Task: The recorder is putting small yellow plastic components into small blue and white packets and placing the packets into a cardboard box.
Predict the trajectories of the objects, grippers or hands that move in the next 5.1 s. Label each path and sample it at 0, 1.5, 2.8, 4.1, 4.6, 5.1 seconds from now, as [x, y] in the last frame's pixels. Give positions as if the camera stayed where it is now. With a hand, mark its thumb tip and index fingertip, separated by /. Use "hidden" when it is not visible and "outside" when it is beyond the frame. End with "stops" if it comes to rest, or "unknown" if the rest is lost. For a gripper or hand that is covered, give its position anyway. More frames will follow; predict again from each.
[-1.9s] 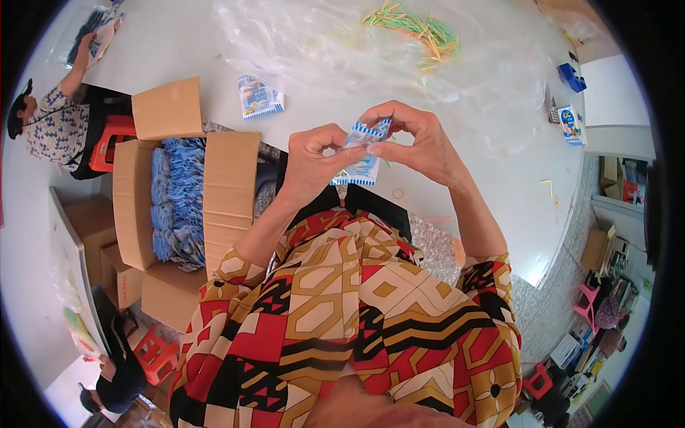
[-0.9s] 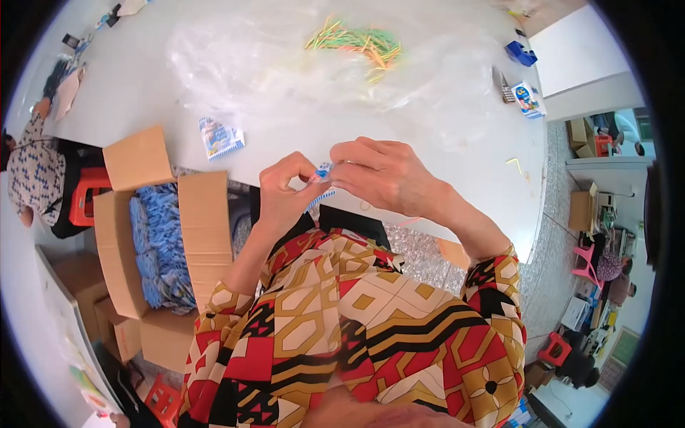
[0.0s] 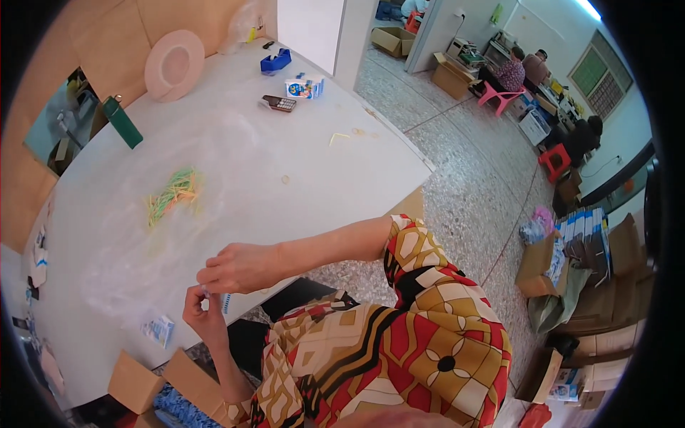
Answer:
blue and white packet: [219, 299] [191, 287] [177, 276] [191, 281] [206, 271] [209, 269]
bunch of yellow plastic sticks: hidden hidden hidden [198, 171] [197, 194] [193, 243]
left hand: [212, 288]/[209, 294] [199, 284]/[194, 285] [181, 283]/[180, 285] [194, 287]/[190, 285] [208, 280]/[205, 285] [210, 275]/[206, 279]
right hand: [224, 288]/[215, 288] [195, 277]/[188, 278] [191, 208]/[177, 208] [197, 180]/[200, 182] [196, 208]/[193, 208] [198, 255]/[189, 254]

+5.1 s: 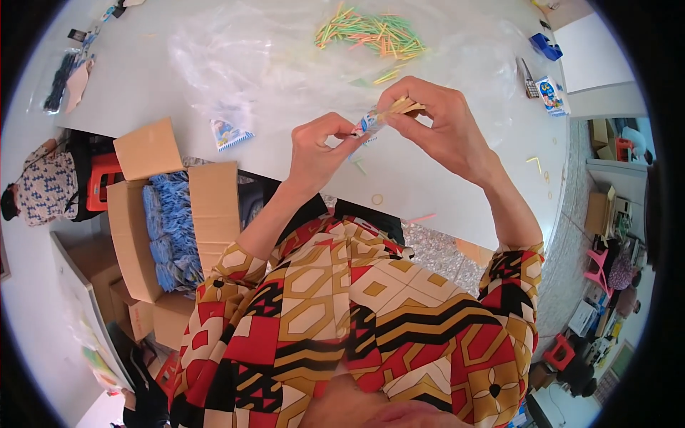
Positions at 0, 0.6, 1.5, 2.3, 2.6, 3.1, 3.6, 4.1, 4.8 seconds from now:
blue and white packet: [365, 131] [366, 128] [358, 126] [364, 131] [364, 121] [364, 120] [345, 129] [155, 259] [216, 286]
bunch of yellow plastic sticks: [400, 107] [375, 116] [366, 112] [371, 120] [368, 111] hidden hidden hidden hidden
bunch of yellow plastic sticks: [386, 75] [386, 75] [408, 72] [386, 108] [378, 105] hidden hidden hidden hidden
left hand: [360, 135]/[353, 135] [357, 139]/[349, 137] [350, 138]/[340, 137] [359, 141]/[354, 139] [356, 139]/[351, 135] [348, 134]/[351, 128] [330, 149]/[323, 142] [160, 261]/[154, 254] [217, 297]/[216, 287]
right hand: [392, 121]/[385, 110] [417, 65]/[407, 55] [403, 79]/[400, 75] [380, 116]/[371, 109] [389, 104]/[377, 84] [389, 122]/[380, 114] [374, 128]/[366, 123] [379, 123]/[372, 124] [375, 121]/[371, 123]

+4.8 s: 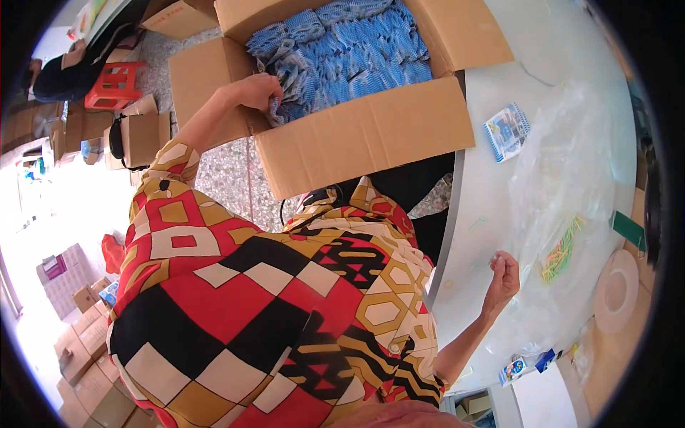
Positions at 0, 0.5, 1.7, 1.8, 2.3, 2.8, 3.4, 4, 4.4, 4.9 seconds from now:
blue and white packet: [507, 132] [507, 132] [503, 112] [504, 102] [525, 246] [527, 262] [526, 272] [519, 268] [521, 288] [521, 293]
left hand: [262, 110]/[273, 105] [276, 100]/[289, 94] [500, 97]/[488, 89] [491, 83]/[479, 79] [506, 206]/[500, 204] [507, 234]/[506, 232] [502, 248]/[503, 243] [496, 249]/[492, 239] [493, 263]/[489, 251] [495, 268]/[499, 264]
right hand: [501, 259]/[498, 254] [497, 255]/[495, 251] [481, 252]/[480, 246] [481, 250]/[480, 244] [522, 228]/[523, 218] [522, 255]/[536, 243] [521, 257]/[519, 255] [520, 285]/[539, 283] [514, 281]/[528, 279] [514, 282]/[522, 282]

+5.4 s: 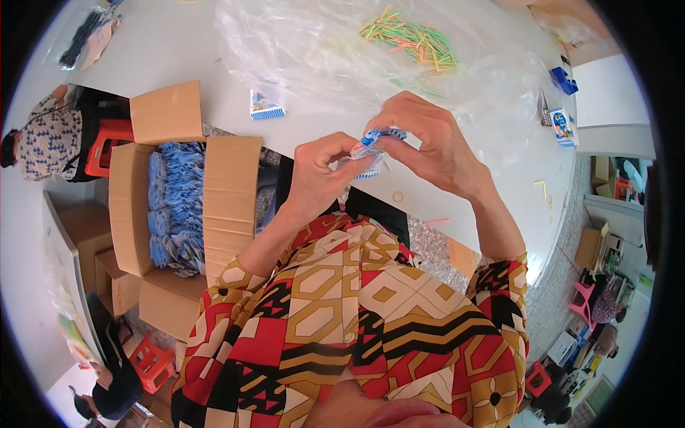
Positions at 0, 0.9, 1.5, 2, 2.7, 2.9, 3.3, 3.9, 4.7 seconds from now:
blue and white packet: [372, 151] [355, 145] [335, 148] [336, 147] [342, 152] [354, 148] [401, 127] [426, 123] [429, 121]
bunch of green plastic sticks: hidden hidden [435, 41] [430, 40] [473, 47] [450, 75] [477, 84] [462, 94] [452, 99]
left hand: [371, 160]/[366, 156] [355, 155]/[345, 156] [335, 157]/[333, 143] [340, 158]/[327, 156] [344, 162]/[333, 162] [355, 156]/[344, 155] [396, 137]/[386, 135] [414, 131]/[407, 129] [425, 130]/[422, 126]
right hand: [381, 147]/[377, 132] [439, 71]/[436, 65] [439, 50]/[441, 37] [437, 49]/[438, 40] [460, 51]/[459, 49] [445, 79]/[448, 76] [463, 87]/[459, 82] [448, 113]/[449, 109] [494, 75]/[455, 75]

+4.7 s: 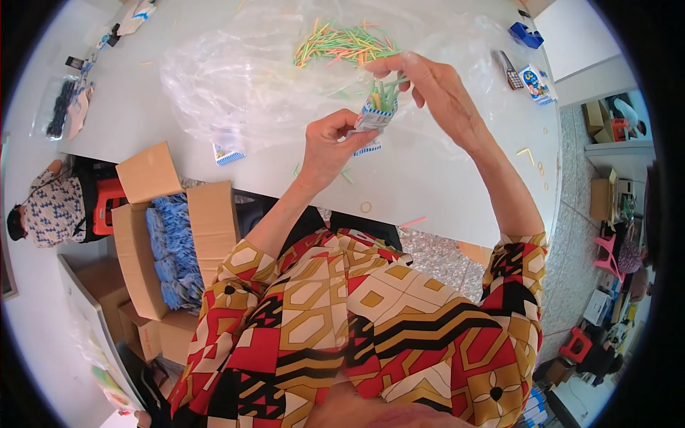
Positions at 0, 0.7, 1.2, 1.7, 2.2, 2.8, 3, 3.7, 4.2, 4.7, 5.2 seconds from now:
blue and white packet: [372, 123] [356, 121] [353, 112] [325, 139] [156, 224] [164, 195] [165, 196] [197, 198] [199, 189] [193, 195] [192, 195]
bunch of green plastic sticks: [383, 95] [352, 98] hidden hidden hidden hidden hidden hidden hidden hidden hidden
left hand: [370, 133]/[367, 131] [351, 135]/[359, 122] [329, 125]/[332, 120] [307, 155]/[306, 144] [156, 227]/[154, 222] [162, 199]/[159, 196] [165, 202]/[163, 196] [200, 202]/[200, 194] [203, 192]/[199, 187] [185, 205]/[172, 196] [193, 202]/[187, 194]
right hand: [407, 57]/[376, 70] [387, 94]/[379, 92] [375, 109]/[371, 105] [356, 129]/[348, 130] [365, 131]/[359, 131] [374, 152]/[371, 151] [372, 150]/[371, 150] [372, 150]/[370, 150] [371, 153]/[370, 153] [365, 157]/[363, 155] [368, 160]/[365, 157]

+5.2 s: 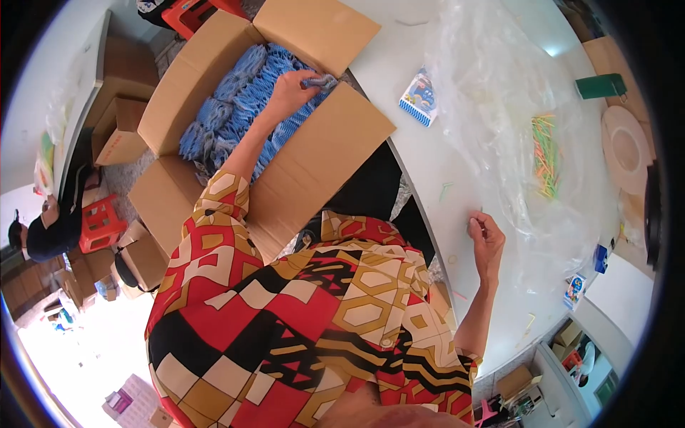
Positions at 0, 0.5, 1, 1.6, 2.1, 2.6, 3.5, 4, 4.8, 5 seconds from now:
blue and white packet: [420, 97] [420, 97] [420, 97] [420, 97] [416, 93] [433, 134] [477, 198] [500, 210] [502, 233] [507, 229]
left hand: [314, 88]/[315, 76] [316, 82]/[318, 84] [358, 80]/[355, 67] [406, 88]/[393, 72] [401, 80]/[393, 76] [392, 111]/[385, 114] [449, 191]/[441, 186] [453, 188]/[448, 182] [454, 197]/[454, 193] [459, 201]/[465, 196]
right hand: [472, 223]/[470, 217] [471, 224]/[468, 218] [468, 209]/[465, 202] [440, 203]/[437, 195] [441, 205]/[439, 196] [468, 175]/[470, 161] [488, 208]/[506, 190] [486, 213]/[493, 203] [479, 222]/[485, 217] [481, 225]/[486, 214]

